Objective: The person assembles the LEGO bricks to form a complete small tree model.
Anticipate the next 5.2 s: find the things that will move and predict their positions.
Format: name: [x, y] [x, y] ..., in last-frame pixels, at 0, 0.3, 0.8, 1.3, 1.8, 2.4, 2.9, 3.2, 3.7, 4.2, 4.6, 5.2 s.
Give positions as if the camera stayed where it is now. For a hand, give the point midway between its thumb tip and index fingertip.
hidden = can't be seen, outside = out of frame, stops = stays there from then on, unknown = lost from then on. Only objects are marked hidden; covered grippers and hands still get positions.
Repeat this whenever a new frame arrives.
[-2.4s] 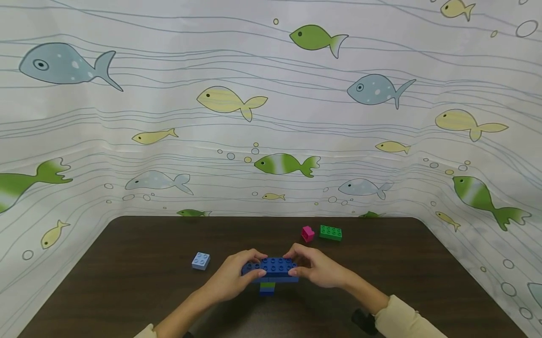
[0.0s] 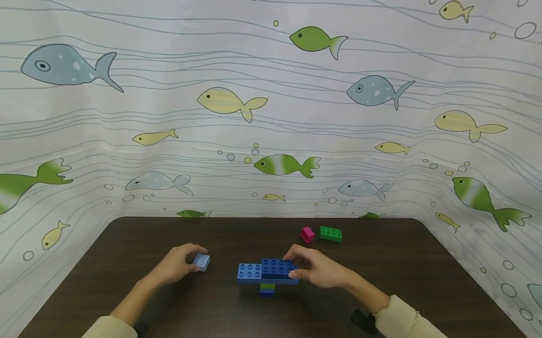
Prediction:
small light blue LEGO brick: [202, 262] [202, 263] [201, 261] [217, 252] [250, 264] stops
left hand: [196, 264] [195, 265] [196, 264] [212, 254] [247, 266] [255, 268] stops
right hand: [282, 272] [282, 271] [282, 271] [282, 269] [282, 269] [282, 269] [282, 269] [282, 269] [282, 269] [299, 253] [325, 236] [327, 236]

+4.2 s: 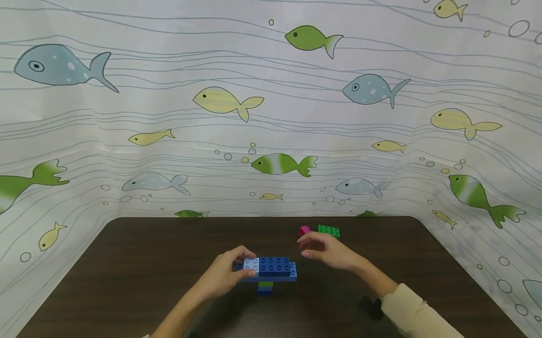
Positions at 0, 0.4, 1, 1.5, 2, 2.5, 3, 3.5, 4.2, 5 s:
green rectangular LEGO brick: [329, 231] [329, 231] [329, 233] [330, 240] [329, 247] [314, 243] [278, 255] [268, 260] stops
right hand: [297, 252] [322, 235] [325, 234] [327, 240] [328, 250] [313, 246] [278, 259] [266, 263] [265, 264] [275, 263]

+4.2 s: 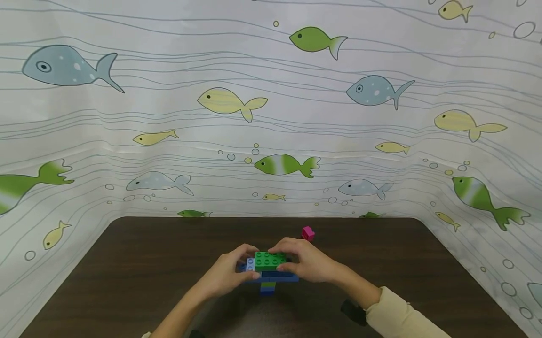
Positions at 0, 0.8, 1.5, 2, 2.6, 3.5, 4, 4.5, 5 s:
right hand: [268, 264] [278, 263] [278, 264] [278, 264] [278, 266] [294, 240] [308, 236] [304, 235] [304, 240]

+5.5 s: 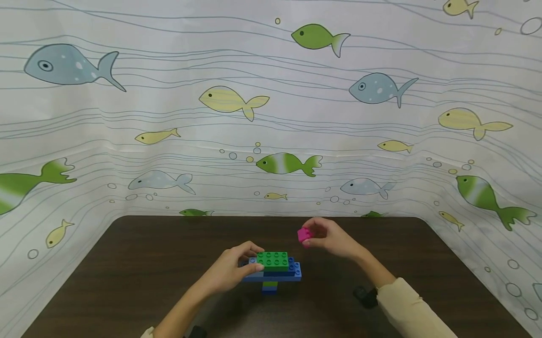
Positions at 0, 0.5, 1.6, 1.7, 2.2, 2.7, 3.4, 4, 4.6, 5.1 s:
LEGO tree model with blue and lime trunk: [270, 277] [270, 277] [270, 277] [270, 277] [270, 277] [270, 277] [270, 277] [271, 276] [274, 266] [273, 261]
small light blue LEGO brick: [253, 263] [253, 263] [253, 263] [253, 263] [253, 262] [253, 263] [253, 263] [254, 262] [259, 255] [260, 251]
green rectangular LEGO brick: [273, 261] [270, 263] [271, 267] [271, 267] [271, 268] [271, 268] [272, 267] [273, 267] [275, 247] [273, 241]
small pink LEGO brick: [304, 236] [280, 251] [273, 255] [273, 254] [274, 255] [273, 256] [273, 255] [273, 255] [275, 238] [273, 233]
left hand: [259, 262] [259, 262] [259, 263] [259, 263] [259, 263] [259, 262] [259, 262] [260, 261] [249, 261] [248, 263]
right hand: [299, 239] [271, 255] [268, 259] [269, 258] [269, 258] [267, 258] [271, 258] [291, 275] [293, 264] [290, 261]

